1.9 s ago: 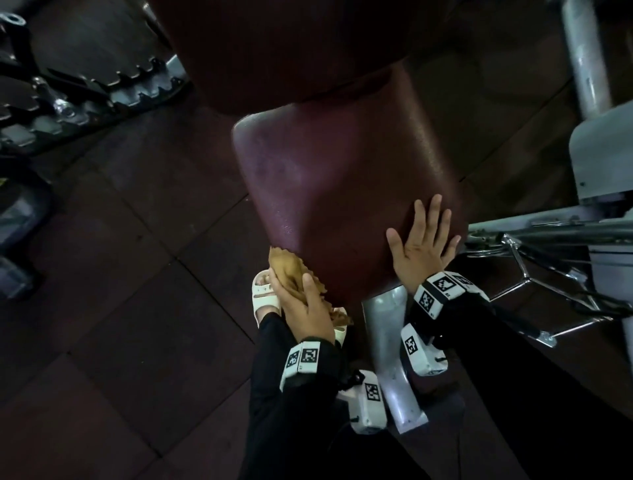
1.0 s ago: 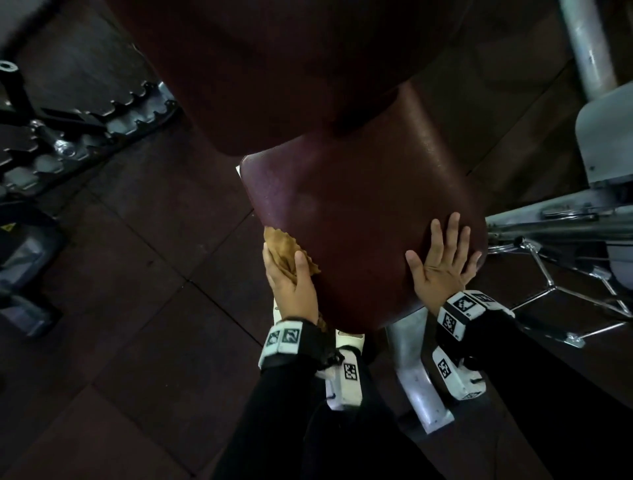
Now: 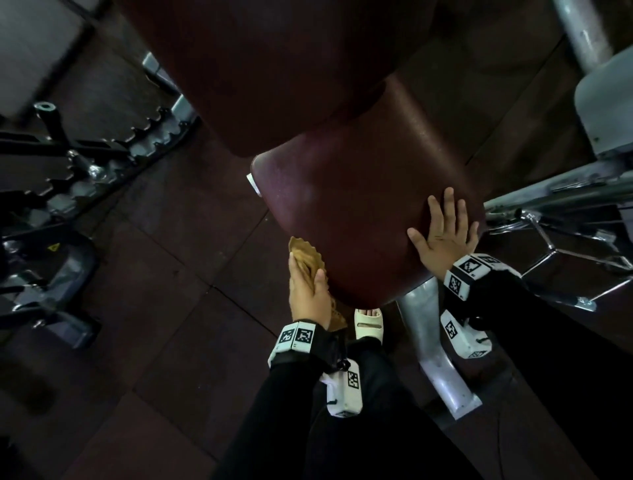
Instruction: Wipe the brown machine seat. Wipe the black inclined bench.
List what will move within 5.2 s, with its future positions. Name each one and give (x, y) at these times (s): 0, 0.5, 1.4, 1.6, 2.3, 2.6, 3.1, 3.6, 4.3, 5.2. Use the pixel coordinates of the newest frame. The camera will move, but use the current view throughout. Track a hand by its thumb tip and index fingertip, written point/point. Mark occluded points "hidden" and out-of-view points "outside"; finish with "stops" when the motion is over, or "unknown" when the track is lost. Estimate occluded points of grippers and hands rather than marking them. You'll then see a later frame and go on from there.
yellow-brown cleaning cloth: (309, 264) (339, 261) (388, 289) (367, 302) (39, 373) outside outside outside outside outside
left hand: (318, 270)/(291, 251) (352, 279)/(339, 247) (400, 325)/(391, 257) (380, 337)/(366, 270) (70, 406)/(36, 346) outside outside outside outside outside
right hand: (408, 232)/(430, 197) (433, 281)/(433, 240) (526, 340)/(529, 280) (511, 346)/(501, 286) (174, 357)/(143, 309) outside outside outside outside outside

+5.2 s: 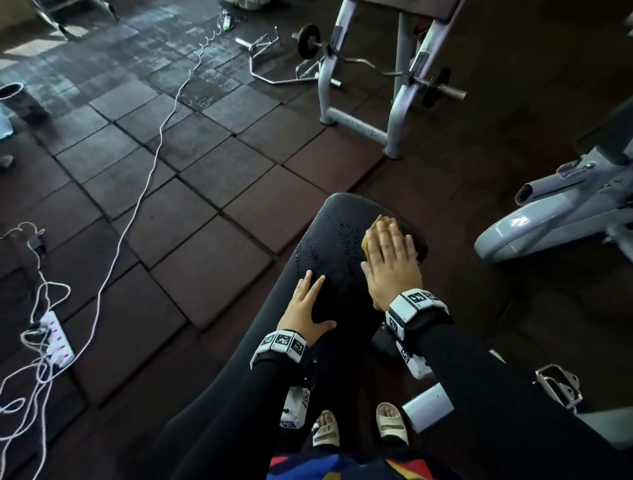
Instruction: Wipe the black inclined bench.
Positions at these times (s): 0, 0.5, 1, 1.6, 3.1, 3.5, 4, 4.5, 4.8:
yellow-brown cleaning cloth: (380, 247) (392, 267) (357, 300) (360, 271) (394, 297) (414, 261) (405, 232) (371, 202) (362, 200)
left hand: (334, 324)/(322, 274) (326, 332)/(313, 281) (327, 333)/(314, 282) (326, 335)/(315, 282) (322, 334)/(312, 275) (322, 334)/(312, 275) (315, 332)/(303, 276) (298, 331)/(285, 281) (299, 331)/(284, 282)
right hand: (362, 263)/(370, 231) (393, 281)/(387, 255) (366, 330)/(348, 306) (361, 294)/(347, 268) (390, 292)/(417, 276) (411, 254)/(433, 234) (401, 235)/(412, 204) (372, 203)/(372, 191) (370, 207)/(365, 192)

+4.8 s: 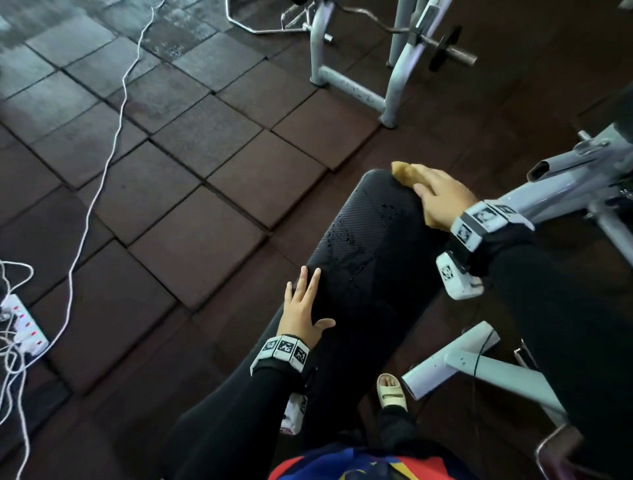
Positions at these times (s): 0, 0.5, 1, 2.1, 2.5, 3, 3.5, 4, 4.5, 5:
yellow-brown cleaning cloth: (408, 178) (379, 173) (377, 237) (366, 191) (348, 245) (352, 225) (360, 181) (328, 226) (317, 246) (308, 267)
left hand: (332, 321)/(315, 269) (331, 321)/(316, 269) (331, 321)/(315, 271) (331, 321)/(313, 270) (343, 280)/(319, 262) (371, 228)/(321, 227) (358, 185)/(359, 166) (341, 226)/(333, 224) (328, 250)/(322, 239) (317, 266)/(315, 242)
right hand: (418, 186)/(411, 168) (383, 182)/(380, 157) (386, 267)/(370, 238) (357, 227)/(349, 194) (366, 250)/(367, 222) (418, 230)/(445, 193) (415, 232)/(442, 194) stops

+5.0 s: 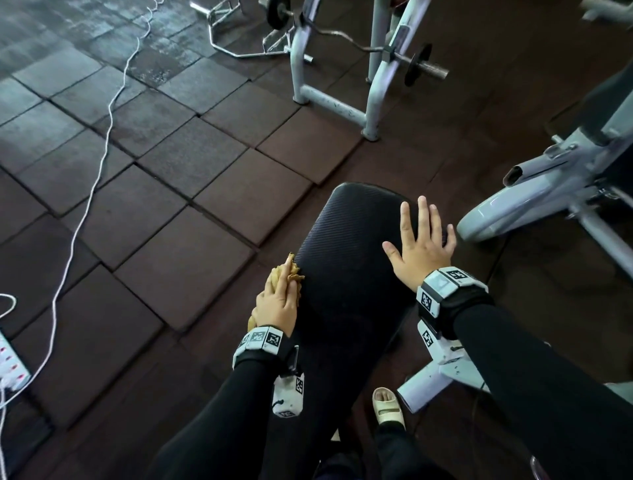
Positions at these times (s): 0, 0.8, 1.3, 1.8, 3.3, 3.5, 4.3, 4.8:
yellow-brown cleaning cloth: (283, 284) (280, 296) (276, 365) (311, 325) (313, 360) (343, 375) (343, 372) (368, 358)
left hand: (292, 282)/(289, 258) (299, 306)/(295, 279) (293, 382)/(285, 353) (334, 336)/(324, 305) (269, 404)/(239, 377) stops
right hand: (385, 242)/(407, 203) (385, 243)/(407, 203) (385, 243)/(407, 204) (386, 242)/(408, 203) (296, 387)/(296, 345) (331, 397)/(334, 356) (334, 394)/(329, 356) (353, 363)/(386, 332)

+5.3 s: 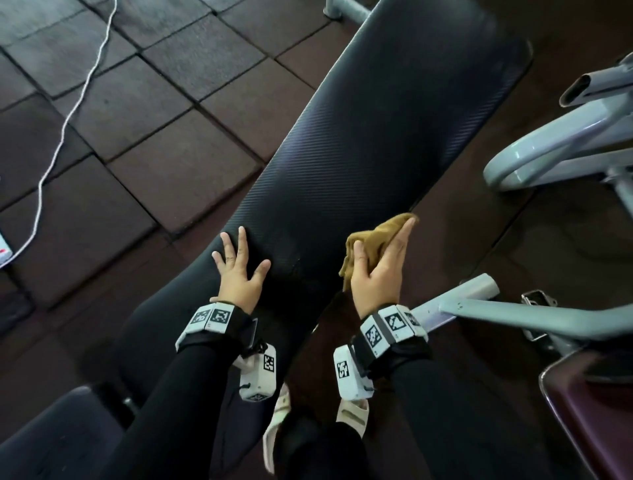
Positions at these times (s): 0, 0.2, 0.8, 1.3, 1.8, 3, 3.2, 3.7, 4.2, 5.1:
yellow-brown cleaning cloth: (373, 247) (331, 299) (304, 327) (299, 275) (292, 340) (285, 282) (271, 256) (229, 330) (223, 258) (220, 306)
left hand: (267, 260)/(240, 226) (265, 277)/(240, 238) (223, 390)/(204, 351) (222, 390)/(199, 352) (221, 392)/(196, 355) (220, 393)/(186, 358) stops
right hand: (357, 242)/(411, 222) (314, 299)/(365, 275) (284, 330)/(322, 302) (267, 291)/(286, 247) (282, 371)/(275, 328) (254, 297)/(272, 249) (243, 271)/(250, 227) (223, 359)/(198, 328) (207, 283)/(198, 243) (210, 336)/(191, 298)

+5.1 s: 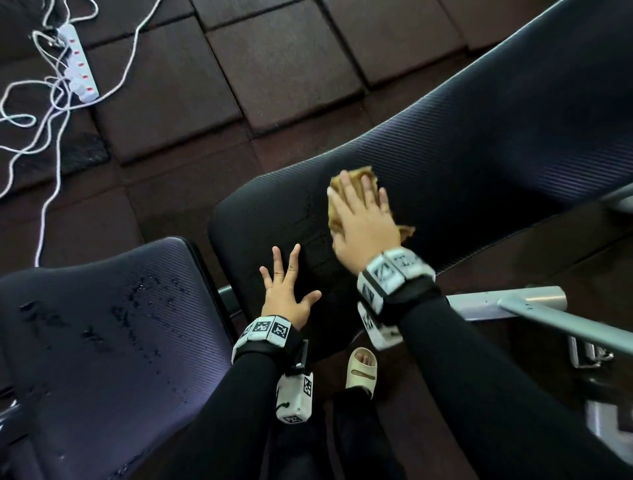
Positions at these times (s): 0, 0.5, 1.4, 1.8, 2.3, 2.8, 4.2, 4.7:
yellow-brown cleaning cloth: (358, 203) (370, 304) (278, 327) (354, 289) (277, 332) (307, 288) (256, 264) (316, 188)
left hand: (318, 292)/(294, 244) (341, 302)/(320, 273) (279, 328)/(251, 320) (370, 300)/(334, 276) (277, 333)/(252, 333) (312, 292)/(281, 278) (268, 272)/(239, 255) (333, 198)/(309, 168)
right hand: (335, 231)/(330, 184) (375, 273)/(376, 245) (393, 234)/(398, 205) (393, 234)/(398, 205) (393, 234)/(398, 205) (392, 234)/(397, 204) (374, 221)/(380, 188) (375, 220)/(380, 187)

